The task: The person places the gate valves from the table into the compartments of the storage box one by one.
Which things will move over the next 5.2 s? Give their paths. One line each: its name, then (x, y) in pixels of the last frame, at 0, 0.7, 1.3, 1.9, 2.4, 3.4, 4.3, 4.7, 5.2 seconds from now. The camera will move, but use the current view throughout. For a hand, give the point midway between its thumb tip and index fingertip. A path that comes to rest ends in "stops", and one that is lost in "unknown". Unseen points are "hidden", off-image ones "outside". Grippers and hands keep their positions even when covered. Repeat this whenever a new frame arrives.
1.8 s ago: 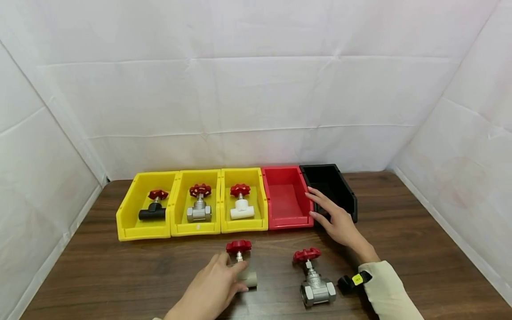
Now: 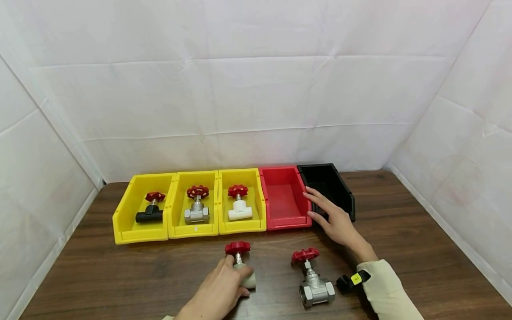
beige plastic gate valve with red handwheel: (239, 267) (239, 267) (240, 266) (248, 260) (266, 242) (286, 197) (287, 198) (285, 198) (284, 202)
left hand: (254, 280) (255, 278) (254, 278) (263, 270) (280, 252) (296, 208) stops

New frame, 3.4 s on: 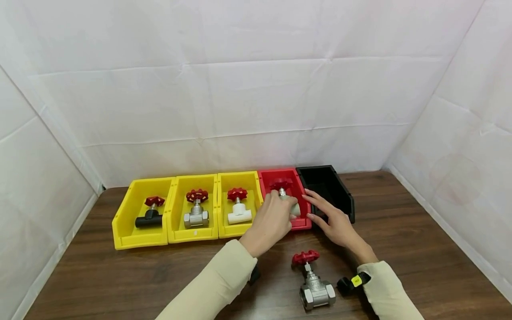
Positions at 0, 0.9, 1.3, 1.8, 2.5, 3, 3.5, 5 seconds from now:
left hand: (295, 210) (297, 209) (297, 207) (296, 206) (296, 202) (276, 202) (232, 215) (228, 215)
right hand: (307, 206) (307, 206) (307, 206) (308, 206) (307, 206) (307, 205) (307, 206) (310, 260)

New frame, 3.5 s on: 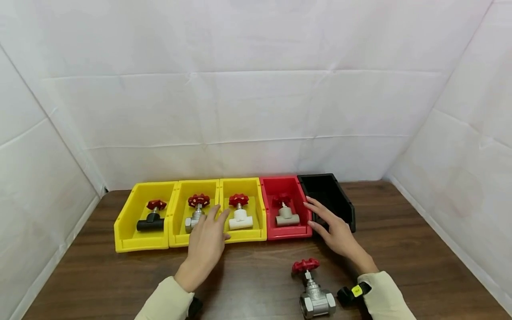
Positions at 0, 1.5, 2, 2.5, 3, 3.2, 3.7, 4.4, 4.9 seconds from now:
large steel gate valve with red handwheel: (312, 289) (312, 289) (312, 289) (312, 289) (312, 289) (313, 288) (318, 277) (335, 239) (336, 215)
right hand: (308, 213) (311, 267) (304, 295) (303, 301) (303, 302) (303, 300) (310, 289) (325, 251) (328, 225)

